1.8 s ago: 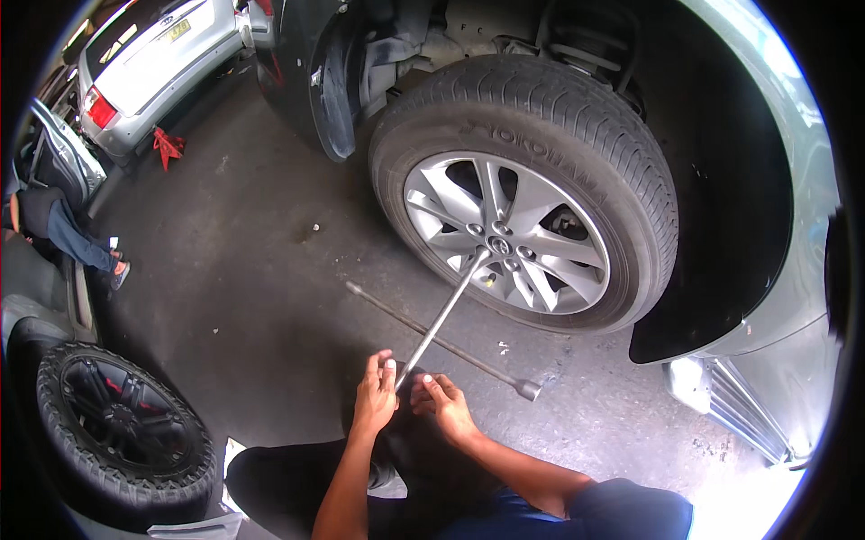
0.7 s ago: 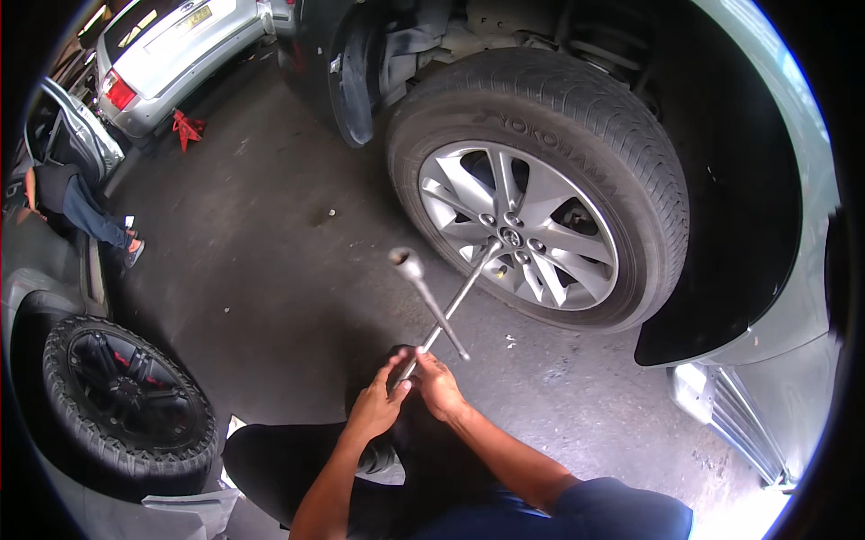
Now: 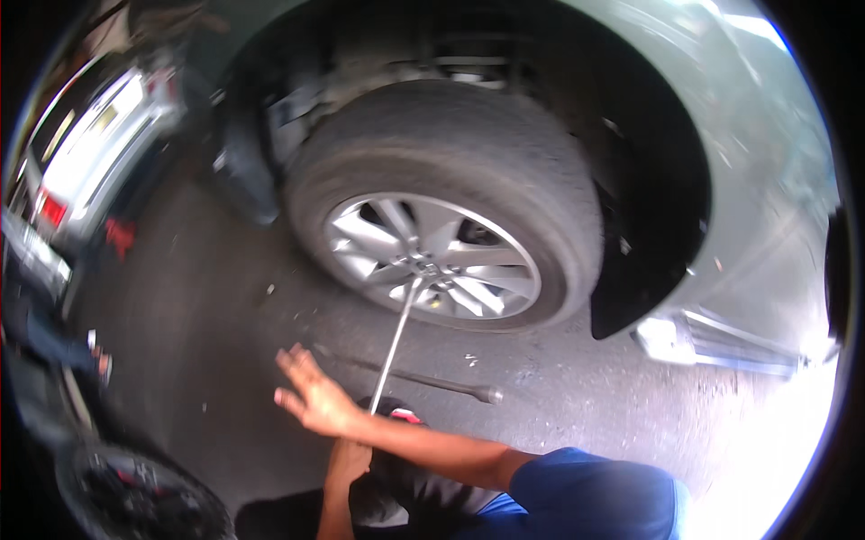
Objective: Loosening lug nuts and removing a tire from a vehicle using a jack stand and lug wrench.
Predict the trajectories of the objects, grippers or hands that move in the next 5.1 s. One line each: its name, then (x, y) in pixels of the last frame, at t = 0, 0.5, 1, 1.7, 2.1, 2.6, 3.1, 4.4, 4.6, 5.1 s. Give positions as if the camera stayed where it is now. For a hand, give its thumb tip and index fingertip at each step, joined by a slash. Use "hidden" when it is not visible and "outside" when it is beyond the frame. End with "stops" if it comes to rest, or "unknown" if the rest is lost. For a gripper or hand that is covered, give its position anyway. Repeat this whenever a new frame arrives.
steel cross lug wrench: (385, 371) (383, 368) (382, 368) (392, 367) (389, 369) (384, 367) (386, 369) (390, 383) (407, 384) (424, 373)
left hand: (372, 433)/(370, 437) (362, 414)/(359, 435) (364, 414)/(368, 440) (380, 409)/(376, 430) (370, 410)/(370, 437) (371, 414)/(364, 393) (375, 404)/(374, 431) (381, 419)/(373, 438) (397, 421)/(384, 441) (417, 412)/(410, 423)
right hand: (281, 393)/(286, 353) (380, 405)/(373, 401) (446, 369)/(429, 375) (419, 394)/(413, 389) (401, 398)/(404, 378) (338, 403)/(339, 366) (430, 374)/(409, 383) (384, 371)/(373, 382) (410, 374)/(389, 379) (432, 357)/(429, 343)

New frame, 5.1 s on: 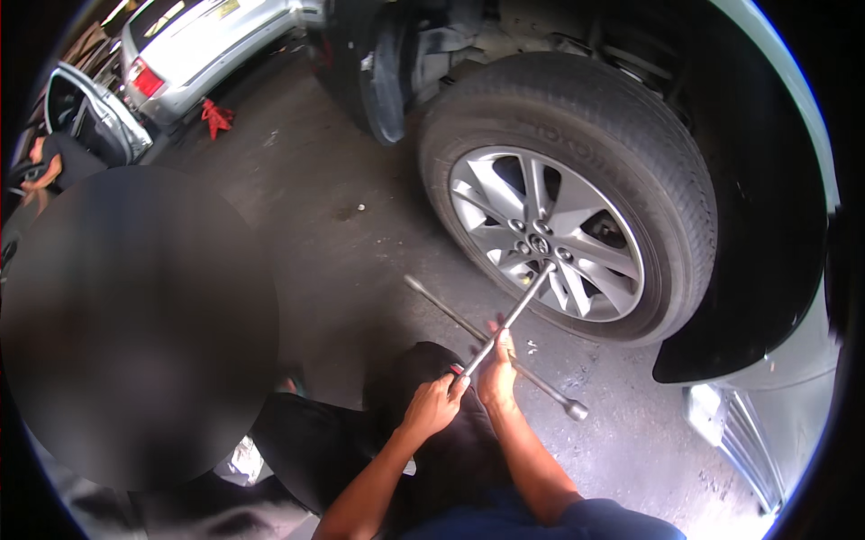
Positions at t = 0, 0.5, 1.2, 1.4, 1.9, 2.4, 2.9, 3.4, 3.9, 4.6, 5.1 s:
steel cross lug wrench: (489, 343) (498, 331) (493, 342) (488, 342) (493, 342) (485, 345) (488, 358) (492, 361) (495, 349) (500, 353) (506, 337)
left hand: (467, 379)/(454, 387) (462, 370)/(454, 380) (468, 384)/(469, 371) (468, 376)/(459, 376) (469, 385)/(469, 378) (464, 376)/(454, 396) (466, 395)/(452, 413) (473, 398)/(454, 412) (456, 379)/(458, 403) (529, 393)/(538, 359) (495, 395)/(497, 372)
right hand: (503, 331)/(503, 316) (509, 366)/(514, 353) (443, 382)/(448, 354) (503, 375)/(490, 370) (420, 337)/(439, 295) (508, 349)/(491, 339) (518, 359)/(508, 329) (518, 357)/(507, 340) (449, 344)/(506, 291) (460, 383)/(439, 382) (453, 379)/(438, 379)

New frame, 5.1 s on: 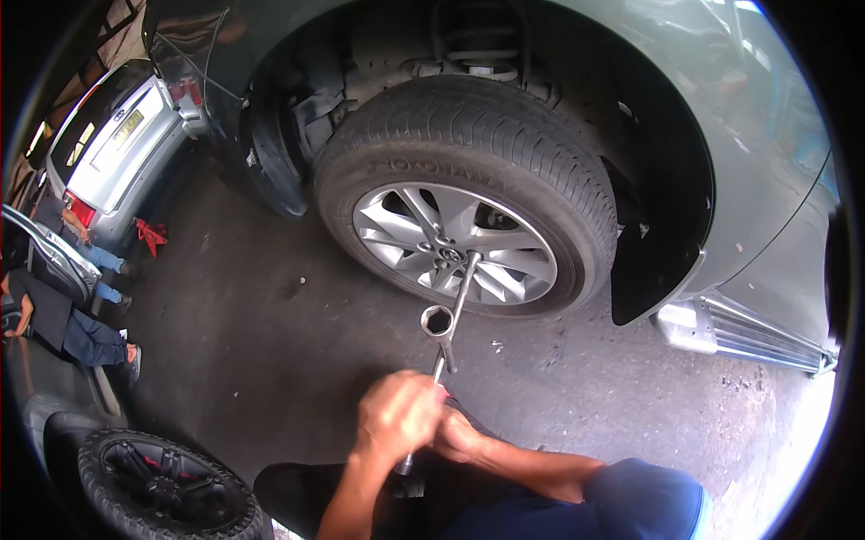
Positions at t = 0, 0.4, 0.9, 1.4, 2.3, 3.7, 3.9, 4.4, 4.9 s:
steel cross lug wrench: (445, 346) (434, 353) (446, 353) (393, 338) (436, 373) (410, 345) (413, 342) (404, 338) (413, 338)
left hand: (443, 397)/(440, 377) (388, 364)/(380, 352) (439, 407)/(440, 388) (381, 372)/(378, 357) (463, 378)/(452, 356) (390, 418)/(391, 434) (392, 409)/(392, 433) (380, 399)/(383, 422) (395, 405)/(394, 413)
right hand: (421, 399)/(408, 404) (407, 400)/(406, 410) (415, 399)/(403, 403) (397, 394)/(397, 405) (412, 413)/(408, 416) (398, 361)/(390, 372) (435, 350)/(414, 349) (358, 358)/(388, 295) (419, 348)/(401, 348)

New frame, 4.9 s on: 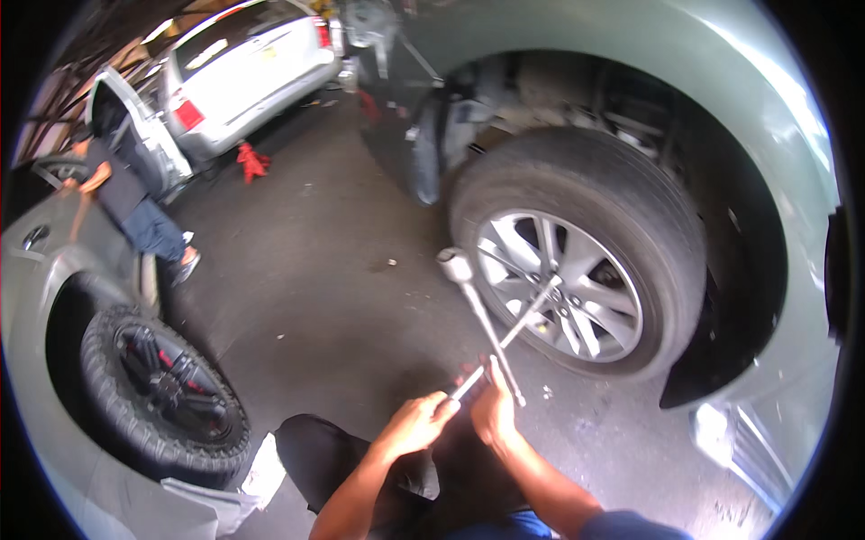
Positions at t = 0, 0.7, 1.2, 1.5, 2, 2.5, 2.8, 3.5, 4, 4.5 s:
steel cross lug wrench: (497, 351) (481, 351) (472, 360) (473, 356) (463, 348) (470, 349) (465, 352) (462, 350) (430, 364) (376, 322)
left hand: (457, 404)/(449, 411) (437, 400)/(437, 414) (440, 408)/(425, 416) (444, 404)/(430, 404) (426, 383)/(419, 384) (472, 352)/(477, 317) (430, 358)/(420, 364) (424, 400)/(412, 378) (391, 411)/(384, 397) (370, 346)/(364, 354)
right hand: (498, 362)/(479, 356) (477, 326)/(503, 325) (484, 338)/(481, 332) (495, 336)/(477, 320) (419, 389)/(471, 359) (431, 376)/(422, 384) (430, 376)/(424, 386) (420, 379)/(419, 381) (385, 397)/(381, 400) (533, 400)/(526, 400)

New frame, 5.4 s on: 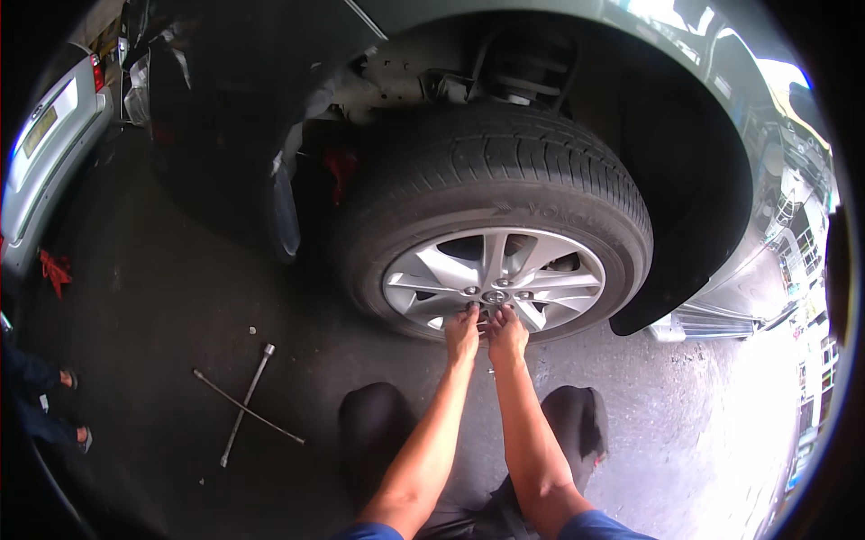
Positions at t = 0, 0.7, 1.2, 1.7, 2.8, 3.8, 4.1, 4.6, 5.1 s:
left hand: (479, 305)/(486, 314) (472, 306)/(488, 317) (468, 304)/(484, 311) (474, 304)/(495, 315) (459, 304)/(477, 315) (467, 301)/(477, 315) (462, 303)/(480, 315) (464, 303)/(479, 315) (454, 304)/(464, 309)
right hand: (513, 307)/(507, 306) (518, 314)/(507, 317) (515, 309)/(501, 311) (519, 308)/(505, 312) (508, 305)/(501, 310) (513, 307)/(495, 311) (512, 306)/(500, 312) (509, 306)/(499, 314) (509, 306)/(490, 311)

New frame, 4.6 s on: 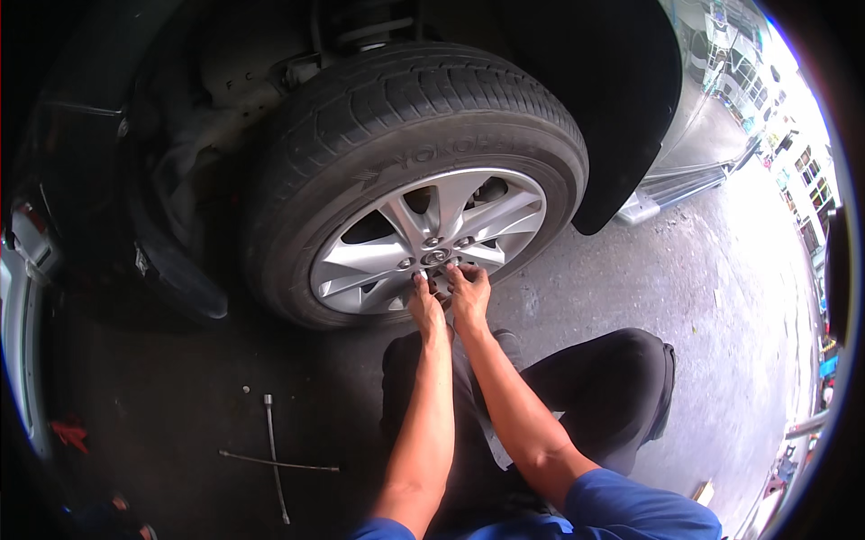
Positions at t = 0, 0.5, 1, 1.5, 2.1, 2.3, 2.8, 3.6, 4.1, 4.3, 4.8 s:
chrome lug nut: (420, 275) (410, 306) (430, 281) (439, 274) (431, 276) (434, 280) (433, 278) (418, 280) (422, 280) (415, 279) (420, 286)
chrome lug nut: (454, 267) (447, 269) (458, 265) (466, 259) (464, 260) (469, 260) (484, 280) (468, 269) (467, 269) (461, 269) hidden
chrome lug nut: (406, 262) (406, 262) (414, 265) (423, 260) (417, 262) (420, 262) (414, 264) (406, 266) stops
left hand: (411, 276)/(433, 280) (394, 287)/(409, 285) (412, 262)/(430, 264) (412, 264)/(429, 258) (411, 264)/(424, 258) (411, 266)/(426, 259) (412, 265)/(428, 257) (401, 266)/(422, 262) stops
right hand: (456, 259)/(452, 270) (456, 259)/(441, 271) (468, 256)/(455, 267) (471, 252)/(453, 262) (469, 254)/(456, 265) (469, 256)/(459, 265) (490, 258)/(481, 263) (475, 238)/(463, 250) (478, 237)/(465, 250) (468, 239)/(458, 248) (468, 241)/(458, 253)

